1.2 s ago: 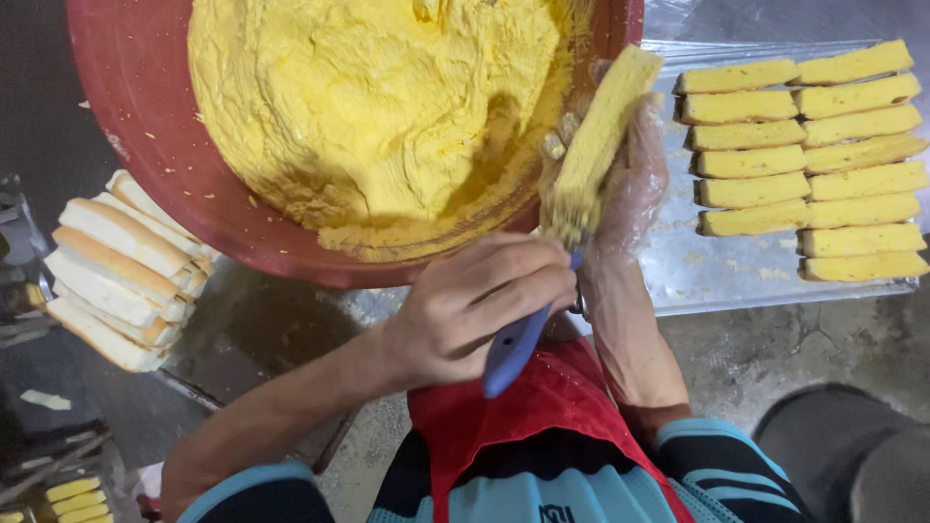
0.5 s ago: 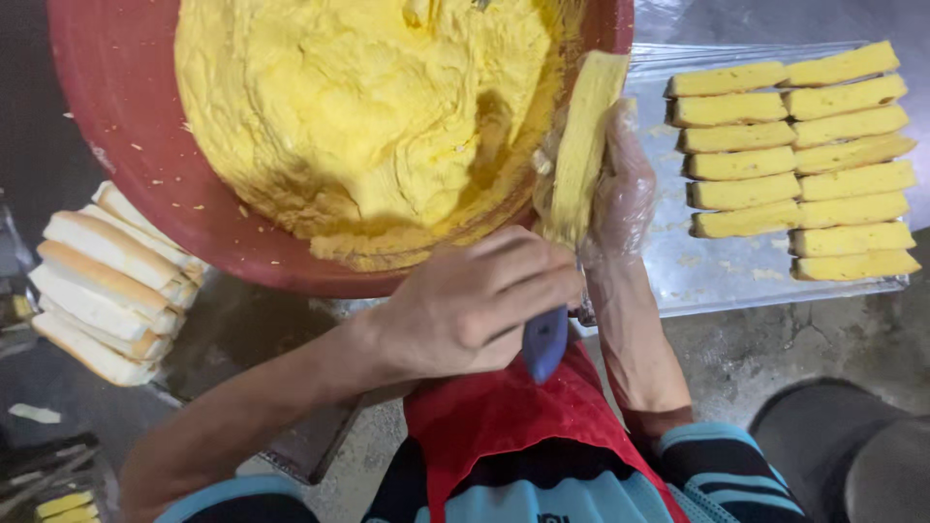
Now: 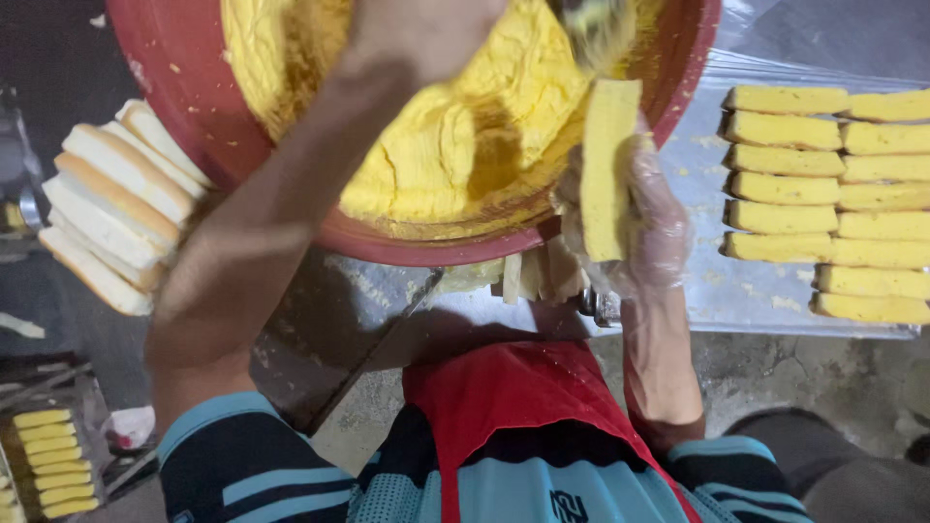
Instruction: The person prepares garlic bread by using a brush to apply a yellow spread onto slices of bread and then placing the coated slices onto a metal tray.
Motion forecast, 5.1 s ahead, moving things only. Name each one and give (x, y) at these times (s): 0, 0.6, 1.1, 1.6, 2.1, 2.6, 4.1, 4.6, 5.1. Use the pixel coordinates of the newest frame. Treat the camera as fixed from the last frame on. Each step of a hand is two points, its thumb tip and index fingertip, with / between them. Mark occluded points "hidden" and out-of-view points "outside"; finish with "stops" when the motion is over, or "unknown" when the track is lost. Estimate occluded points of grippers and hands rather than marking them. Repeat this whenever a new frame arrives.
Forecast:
blue-handled brush: (581, 17) (414, 185) (415, 75) (635, 184) (696, 86) (725, 5) (571, 207) (560, 216) (359, 189)
bread slice with yellow spread: (609, 169) (744, 195) (674, 178) (646, 163) (630, 197) (659, 187) (756, 292) (755, 280) (755, 280)
left hand: outside/(470, 13) (424, 202)/(416, 189) (451, 90)/(454, 77) (649, 229)/(667, 210) (722, 118)/(712, 101) (743, 97)/(737, 80) (597, 216)/(606, 205) (586, 227)/(596, 199) (409, 189)/(402, 168)
right hand: (646, 147)/(585, 156) (770, 171)/(734, 153) (745, 158)/(689, 129) (724, 132)/(678, 95) (761, 137)/(666, 102) (770, 156)/(699, 127) (767, 310)/(820, 308) (789, 317)/(840, 310) (537, 267)/(568, 219)

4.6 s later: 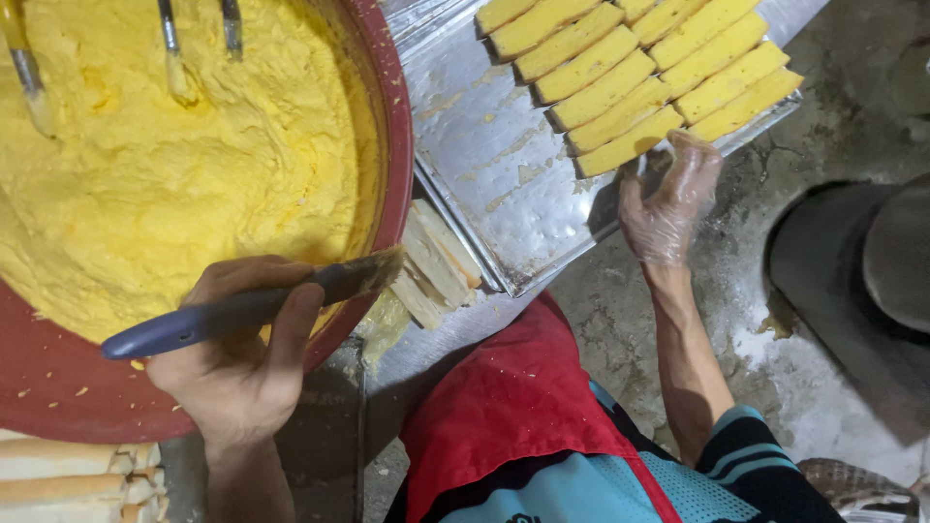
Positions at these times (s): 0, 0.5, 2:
blue-handled brush: (259, 305) (45, 427) (232, 324)
left hand: (305, 287)/(281, 265) (110, 381)/(78, 375) (261, 324)/(242, 299)
right hand: (635, 170)/(663, 138) (391, 288)/(383, 230) (332, 176)/(298, 177)

